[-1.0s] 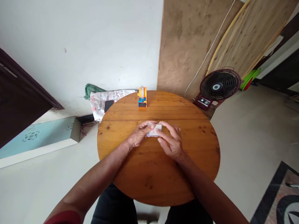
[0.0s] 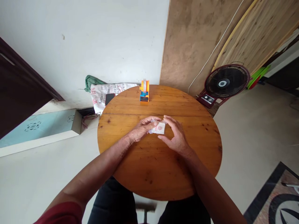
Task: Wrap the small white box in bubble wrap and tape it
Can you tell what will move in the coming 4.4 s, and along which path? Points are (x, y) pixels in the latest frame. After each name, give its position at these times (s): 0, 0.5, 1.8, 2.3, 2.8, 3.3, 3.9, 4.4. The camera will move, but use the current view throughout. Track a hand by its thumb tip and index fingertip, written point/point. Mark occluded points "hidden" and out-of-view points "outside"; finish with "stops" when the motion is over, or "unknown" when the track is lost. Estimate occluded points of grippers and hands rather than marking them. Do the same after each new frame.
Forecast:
left hand: (159, 123)/(161, 121) (158, 122)/(158, 120) (162, 130)/(160, 120) (162, 132)/(161, 118) (161, 130)/(161, 117) (161, 129)/(161, 123) (162, 128)/(162, 126) (163, 132)/(165, 127)
right hand: (160, 135)/(163, 119) (161, 133)/(162, 119) (165, 129)/(167, 118) (164, 122)/(162, 123) (163, 127)/(159, 127) (164, 132)/(159, 129) (163, 134)/(162, 122) (163, 134)/(162, 121)

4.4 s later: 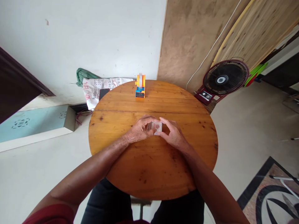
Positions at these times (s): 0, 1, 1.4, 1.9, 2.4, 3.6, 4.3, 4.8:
left hand: (159, 130)/(160, 125) (155, 124)/(156, 126) (153, 129)/(157, 129) (152, 128)/(155, 114) (154, 129)/(155, 117) (138, 116)/(143, 114) stops
right hand: (158, 132)/(158, 119) (158, 132)/(157, 118) (159, 132)/(157, 118) (159, 132)/(157, 118) (158, 134)/(158, 117) (170, 121)/(167, 116) (171, 121)/(166, 119) (171, 120)/(167, 120)

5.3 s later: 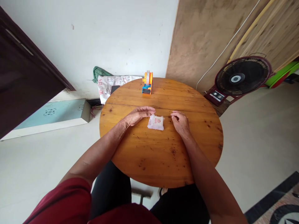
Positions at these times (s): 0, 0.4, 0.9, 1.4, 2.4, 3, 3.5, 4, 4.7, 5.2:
small white box with red logo: (156, 122) (157, 122) (158, 124) (159, 126) (160, 126) (162, 129) (162, 133) (162, 130) (163, 124) (163, 125)
pinkish bubble wrap sheet: (156, 123) (156, 123) (158, 125) (158, 127) (159, 127) (164, 126) (166, 126) (164, 130) (163, 117) (165, 119)
left hand: (152, 115)/(155, 111) (155, 122)/(159, 113) (157, 122)/(162, 115) (158, 123)/(163, 116) (160, 125)/(164, 116) (160, 136)/(164, 112) (160, 132)/(167, 116) (160, 121)/(165, 126) (157, 116)/(161, 111) (159, 119)/(159, 108)
right hand: (173, 116)/(170, 116) (163, 125)/(164, 109) (163, 126)/(162, 117) (164, 122)/(163, 123) (167, 120)/(166, 122) (178, 114)/(176, 115) (182, 108)/(180, 112) (184, 108)/(182, 111) (167, 118)/(169, 114) (175, 118)/(177, 111)

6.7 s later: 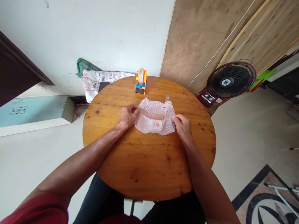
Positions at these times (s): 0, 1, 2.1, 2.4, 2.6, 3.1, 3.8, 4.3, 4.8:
pinkish bubble wrap sheet: (155, 117) (154, 116) (154, 114) (156, 115) (154, 114) (155, 121) (152, 123) (152, 123) (144, 119)
left hand: (138, 110)/(138, 112) (146, 112)/(144, 112) (140, 98)/(137, 100) (153, 107)/(153, 107) (149, 114)/(143, 118) (164, 160)/(153, 158) (162, 139)/(163, 140) (163, 145)/(171, 138) (171, 147)/(179, 137)
right hand: (174, 116)/(173, 121) (165, 116)/(165, 115) (173, 106)/(172, 110) (172, 106)/(171, 109) (172, 106)/(170, 109) (172, 108)/(170, 110) (173, 112)/(171, 109) (175, 108)/(173, 106) (149, 130)/(144, 117)

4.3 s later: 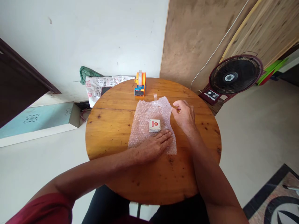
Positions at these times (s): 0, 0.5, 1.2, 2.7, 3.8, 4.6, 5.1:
small white box with red logo: (155, 126) (152, 125) (182, 115) hidden hidden (157, 124) (159, 115)
pinkish bubble wrap sheet: (152, 125) (142, 120) (146, 127) stops
left hand: (164, 147)/(172, 139) (173, 148)/(180, 138) (167, 153)/(172, 144) (162, 140)/(160, 123) (161, 153)/(164, 129) (160, 150)/(164, 128) (159, 148)/(167, 128)
right hand: (175, 108)/(173, 106) (148, 132)/(142, 120) (181, 110)/(179, 102) (168, 115)/(169, 112) (173, 115)/(173, 111) (156, 128)/(150, 114) (160, 110)/(157, 113)

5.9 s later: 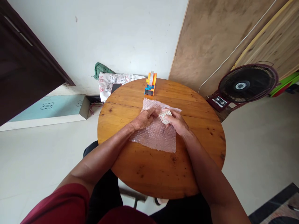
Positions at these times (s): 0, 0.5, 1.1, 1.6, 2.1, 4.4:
small white box with red logo: (165, 117) (159, 122) stops
left hand: (152, 120)/(160, 115) (154, 116)/(158, 109) stops
right hand: (164, 116)/(162, 111) (161, 129)/(158, 115) (160, 128)/(159, 119) stops

